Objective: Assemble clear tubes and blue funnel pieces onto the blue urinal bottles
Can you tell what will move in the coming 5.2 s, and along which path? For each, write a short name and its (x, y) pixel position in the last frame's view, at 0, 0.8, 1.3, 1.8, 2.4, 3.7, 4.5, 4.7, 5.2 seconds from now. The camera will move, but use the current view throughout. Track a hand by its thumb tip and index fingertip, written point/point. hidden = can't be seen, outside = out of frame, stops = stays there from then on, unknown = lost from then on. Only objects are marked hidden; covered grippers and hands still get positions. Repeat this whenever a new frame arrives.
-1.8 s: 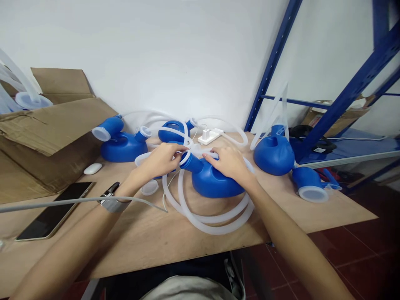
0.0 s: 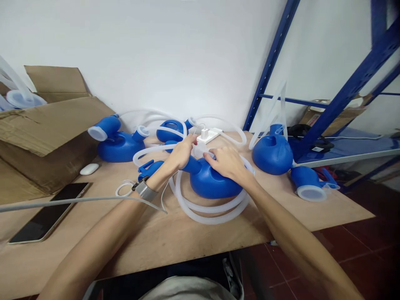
long clear tube with screw cap: (209, 210) (208, 207) (208, 203) (204, 209) (196, 204) (205, 196) stops
left hand: (195, 134)/(197, 146) (196, 134)/(198, 137) (187, 135)/(189, 130) (175, 137)/(173, 135) (148, 152)/(144, 153) (186, 164)/(193, 150) (185, 165)/(192, 151) unknown
right hand: (205, 152)/(210, 158) (206, 151)/(210, 157) (207, 149)/(204, 142) (203, 151)/(205, 155) (207, 149)/(208, 154) (206, 150)/(209, 155) (206, 149)/(208, 155) (207, 149)/(208, 154) (202, 153)/(205, 146)

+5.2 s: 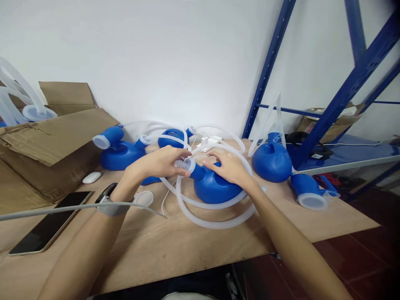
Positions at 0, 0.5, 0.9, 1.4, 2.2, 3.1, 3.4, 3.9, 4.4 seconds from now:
left hand: (190, 175)/(193, 156) (188, 177)/(191, 166) (189, 178)/(190, 162) (191, 180)/(186, 166) (202, 173)/(194, 160) (202, 171)/(203, 165) (203, 172)/(203, 167) (202, 172)/(198, 170) (202, 171)/(199, 170)
right hand: (203, 162)/(206, 155) (198, 170)/(208, 163) (199, 169)/(209, 166) (198, 169)/(207, 160) (209, 149)/(208, 163) (205, 169)/(205, 163) (206, 167)/(204, 165) (205, 169)/(204, 165) (204, 171)/(205, 165)

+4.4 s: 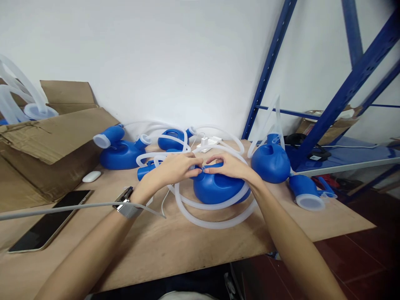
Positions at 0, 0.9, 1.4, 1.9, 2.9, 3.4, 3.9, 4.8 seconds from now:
blue urinal bottle: (220, 187) (219, 188) (217, 186) (215, 185) (214, 178) stops
long clear tube with screw cap: (209, 207) (209, 208) (208, 209) (206, 204) (212, 200) (213, 200) (217, 200) (215, 204)
blue funnel piece with handle: (147, 172) (147, 172) (147, 172) (147, 172) (147, 172) (147, 172) (144, 174) (121, 176)
round translucent lid: (149, 200) (149, 200) (149, 200) (149, 200) (132, 188) (130, 194) stops
left hand: (201, 171)/(199, 170) (196, 161)/(195, 162) (191, 167)/(192, 164) (147, 202)/(149, 188) (142, 189)/(139, 184) (148, 175)/(143, 171) (146, 171)/(139, 167) (122, 159)/(124, 162)

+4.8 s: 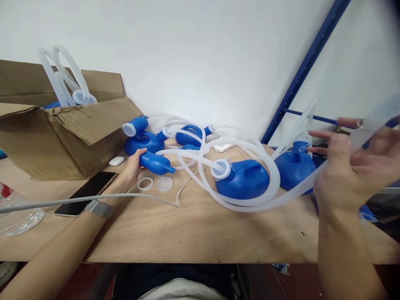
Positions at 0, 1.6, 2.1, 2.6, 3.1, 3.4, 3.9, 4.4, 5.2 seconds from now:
long clear tube with screw cap: (241, 204) (222, 155) (220, 158) stops
blue funnel piece with handle: (156, 163) hidden hidden (172, 171) (174, 177) (174, 178) (174, 181) (174, 184) (169, 170)
right hand: (337, 140)/outside (199, 166)/(196, 164) (198, 178)/(200, 172) (201, 177)/(201, 171) (202, 183)/(200, 175) (200, 185)/(201, 180) (198, 186)/(199, 184) (197, 186)/(198, 187) (199, 181)/(199, 188)

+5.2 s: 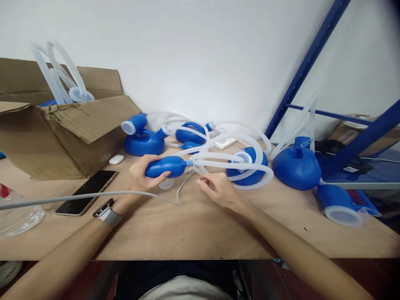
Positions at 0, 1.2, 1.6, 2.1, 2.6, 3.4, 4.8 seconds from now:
blue funnel piece with handle: (168, 167) (175, 174) (174, 173) (172, 173) (174, 174) (174, 174) (172, 170)
left hand: (169, 170)/(161, 160) (174, 173)/(169, 166) (177, 181)/(171, 165) (174, 183)/(170, 166) (175, 184)/(172, 168) (171, 183)/(172, 174) (173, 179)/(169, 164)
right hand: (200, 179)/(200, 185) (197, 175)/(195, 185) (195, 179)/(196, 189) (195, 177)/(196, 187) (195, 178)/(199, 180) (196, 175)/(198, 178) (198, 173)/(194, 178)

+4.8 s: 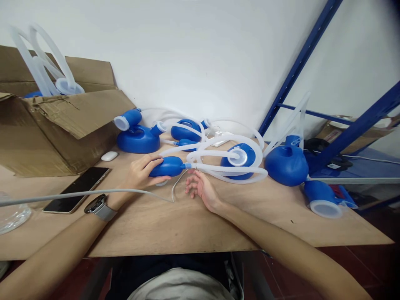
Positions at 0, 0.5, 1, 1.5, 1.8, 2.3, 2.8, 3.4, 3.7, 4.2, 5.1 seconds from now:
blue funnel piece with handle: (168, 167) (167, 170) (168, 172) (168, 172) (168, 172) (168, 173) (168, 171) (193, 166) (194, 167) (189, 173) (192, 168)
round translucent lid: (161, 182) (161, 182) (161, 182) (161, 182) (161, 182) (161, 182) (161, 182) (160, 178) (162, 179) (158, 167) (155, 179)
left hand: (168, 176)/(164, 160) (159, 167)/(160, 163) (158, 168)/(161, 165) (158, 168)/(161, 165) (157, 170)/(162, 166) (158, 174)/(162, 166) (160, 173)/(162, 158) (165, 178)/(163, 173) (169, 182)/(170, 178) (161, 166)/(167, 158) (142, 182)/(147, 170)
right hand: (193, 169)/(189, 174) (192, 171)/(187, 179) (188, 175)/(188, 188) (188, 177)/(193, 190) (189, 176)/(194, 186) (186, 177)/(193, 186) (191, 169)/(186, 172) (204, 158)/(203, 157) (204, 157)/(203, 158) (200, 159)/(193, 163) (204, 158)/(197, 161)

